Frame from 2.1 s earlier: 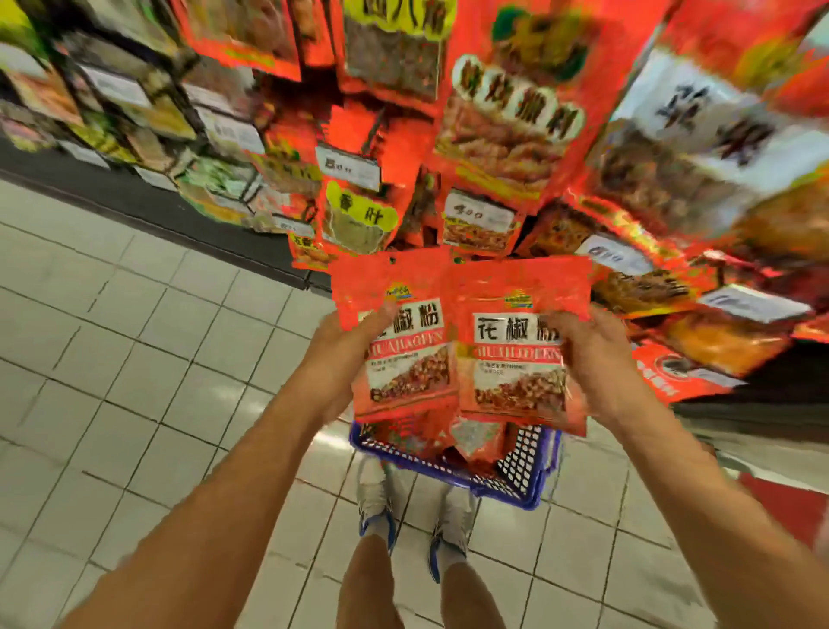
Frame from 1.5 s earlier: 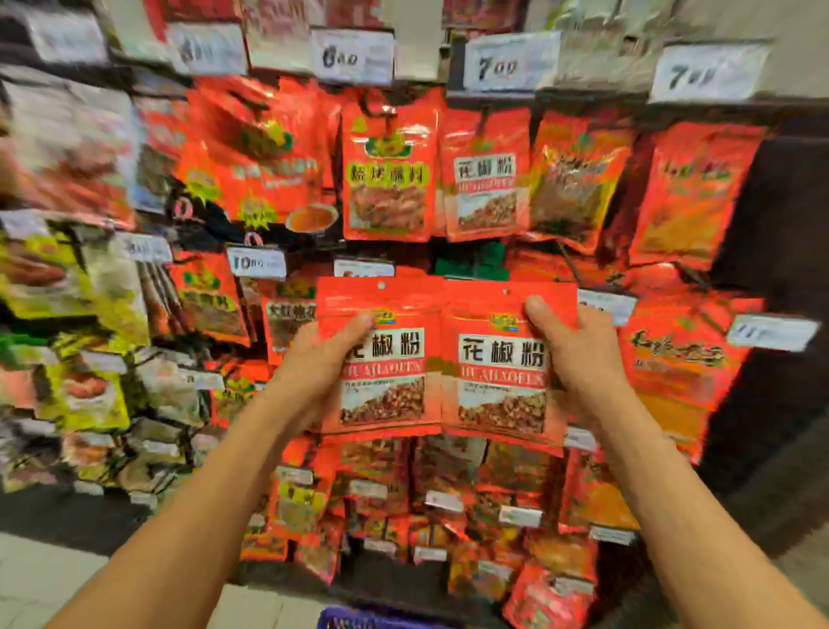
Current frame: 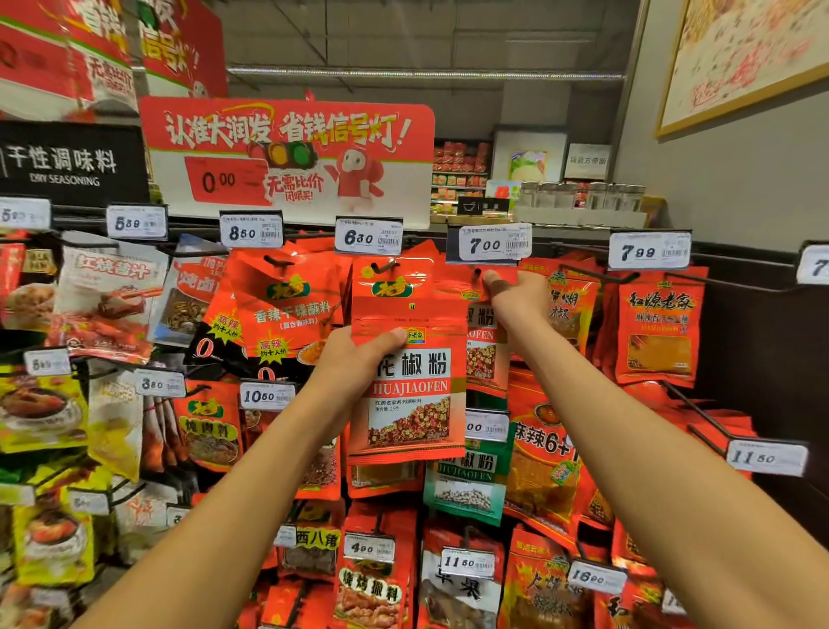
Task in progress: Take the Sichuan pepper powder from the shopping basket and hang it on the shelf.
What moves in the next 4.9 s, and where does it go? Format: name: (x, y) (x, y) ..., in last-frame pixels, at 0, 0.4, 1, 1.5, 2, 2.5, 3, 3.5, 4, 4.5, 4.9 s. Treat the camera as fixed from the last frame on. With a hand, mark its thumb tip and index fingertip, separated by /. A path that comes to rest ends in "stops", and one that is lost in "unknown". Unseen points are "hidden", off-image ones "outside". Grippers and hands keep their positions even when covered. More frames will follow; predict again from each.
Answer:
red Sichuan pepper powder packet: (408, 379) (423, 370) (473, 338) (467, 339) (471, 328) (469, 316) stops
left hand: (401, 327)/(405, 334) (411, 314)/(413, 326) (464, 279)/(460, 292) (460, 280)/(452, 298) (433, 300)/(432, 294) (419, 314)/(431, 314) (415, 321)/(427, 323) (396, 488)/(411, 496) outside outside outside
right hand: (488, 267)/(491, 289) (482, 265)/(491, 281) (499, 273)/(492, 280) (486, 287)/(488, 292) (486, 276)/(488, 290) (485, 271)/(493, 281) (519, 302)/(510, 305) (518, 512)/(514, 522) outside outside outside

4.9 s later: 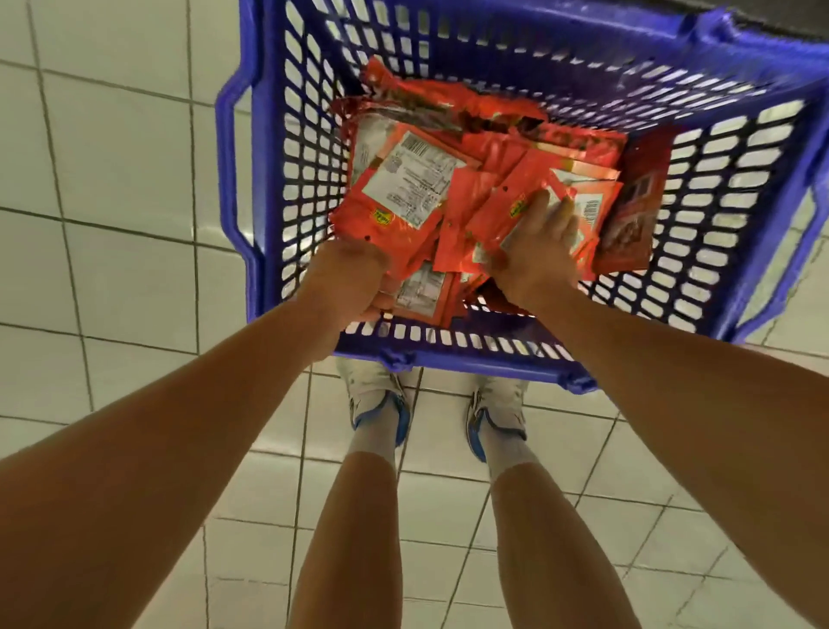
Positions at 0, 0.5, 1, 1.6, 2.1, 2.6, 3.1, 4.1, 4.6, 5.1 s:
red Sichuan pepper powder packet: (528, 217) (447, 253) (375, 250) hidden hidden hidden hidden hidden hidden hidden
left hand: (383, 266)/(398, 272) (423, 253)/(421, 231) (342, 237)/(347, 222) unknown
right hand: (483, 255)/(545, 199) (469, 259)/(467, 241) (486, 260)/(508, 214) unknown

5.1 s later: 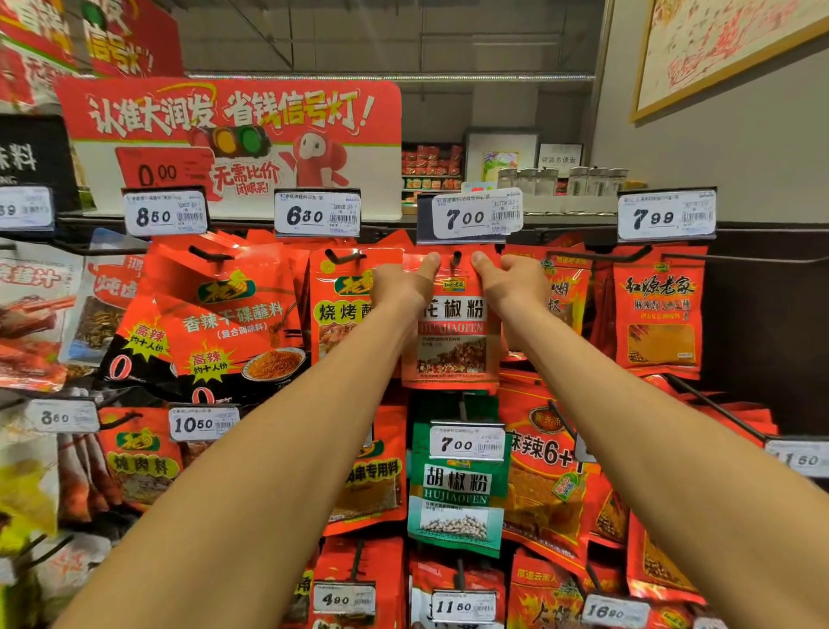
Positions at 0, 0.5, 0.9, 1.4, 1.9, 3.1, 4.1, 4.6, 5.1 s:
left hand: (439, 252)/(420, 273) (401, 279)/(402, 276) (362, 462)/(373, 474) outside outside outside outside outside outside
right hand: (475, 249)/(474, 275) (529, 291)/(516, 304) (501, 486)/(488, 497) outside outside outside outside outside outside

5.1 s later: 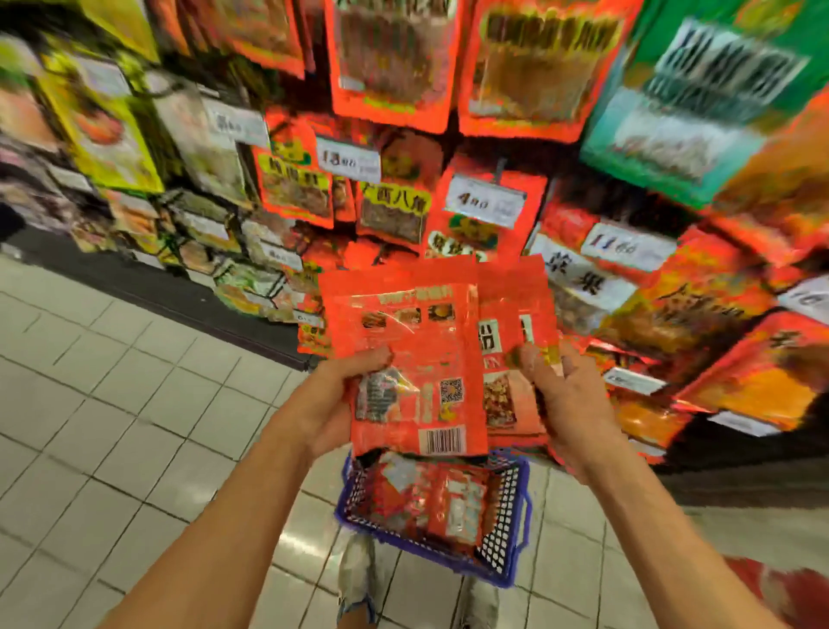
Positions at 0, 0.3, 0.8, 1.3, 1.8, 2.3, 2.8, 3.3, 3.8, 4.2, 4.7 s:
red Sichuan pepper powder packet: (541, 350) (626, 261) hidden hidden hidden hidden outside hidden hidden hidden hidden
red Sichuan pepper powder packet: (499, 355) (554, 255) outside outside outside outside outside outside hidden outside outside
red and black chili dip packet: (407, 359) (418, 229) outside outside hidden hidden outside outside hidden outside hidden
left hand: (395, 361)/(411, 352) (390, 212)/(410, 179) outside unknown
right hand: (510, 346)/(499, 342) (626, 195)/(594, 185) unknown

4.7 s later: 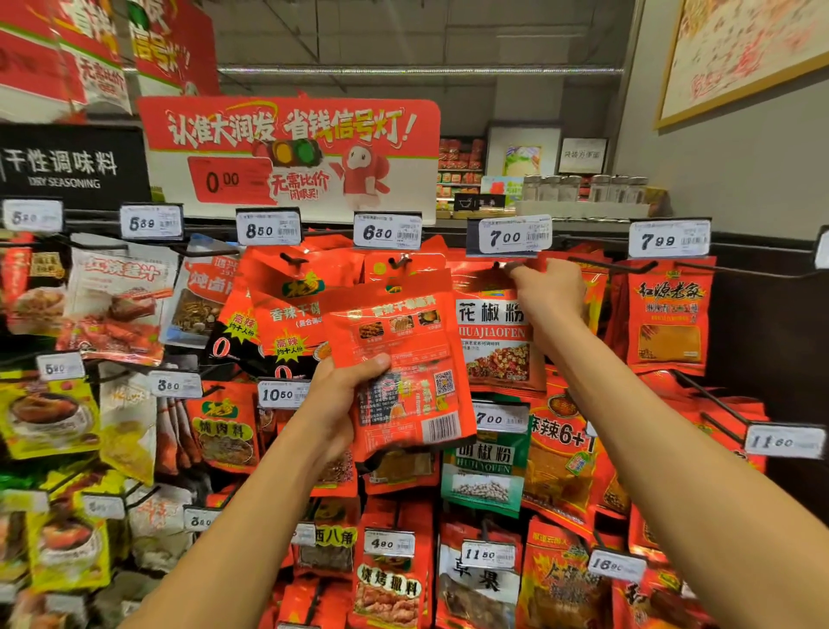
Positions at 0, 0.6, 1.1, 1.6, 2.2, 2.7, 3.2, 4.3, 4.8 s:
red Sichuan pepper powder packet: (495, 327) (484, 314) (484, 314) (484, 314) (484, 314) (484, 314) (484, 314) hidden hidden
red and black chili dip packet: (400, 364) (393, 370) (325, 383) (280, 332) (293, 328) (299, 311) (295, 319) hidden hidden
left hand: (393, 363)/(389, 354) (375, 352)/(378, 351) (343, 372)/(350, 402) (248, 269)/(257, 288) (271, 303)/(261, 317) (277, 347)/(275, 329) (255, 331)/(243, 326) outside outside
right hand: (508, 262)/(509, 279) (477, 303)/(472, 312) (313, 320)/(311, 323) (294, 267)/(297, 273) (305, 293)/(325, 292) (304, 323)/(322, 315) (340, 326)/(343, 336) outside outside

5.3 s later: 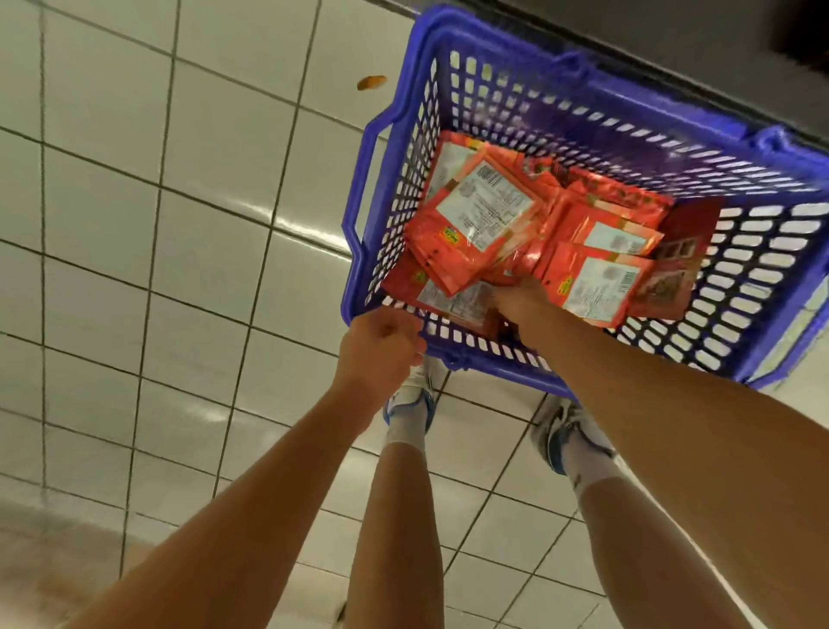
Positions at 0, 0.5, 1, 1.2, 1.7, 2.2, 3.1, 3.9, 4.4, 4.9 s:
red Sichuan pepper powder packet: (477, 214) (477, 214) (477, 214) (474, 203) (465, 274) (410, 312) hidden hidden hidden hidden
red Sichuan pepper powder packet: hidden hidden hidden hidden (481, 184) (485, 201) hidden hidden hidden hidden
left hand: (410, 334)/(426, 335) (426, 339)/(441, 342) (437, 332)/(451, 337) (441, 330)/(454, 334) (448, 295)/(427, 250) (394, 300)/(405, 285) unknown
right hand: (478, 294)/(498, 292) (469, 299)/(474, 288) (507, 281)/(507, 210) (492, 269)/(466, 230) (517, 220)/(505, 231) (488, 285)/(451, 220) unknown

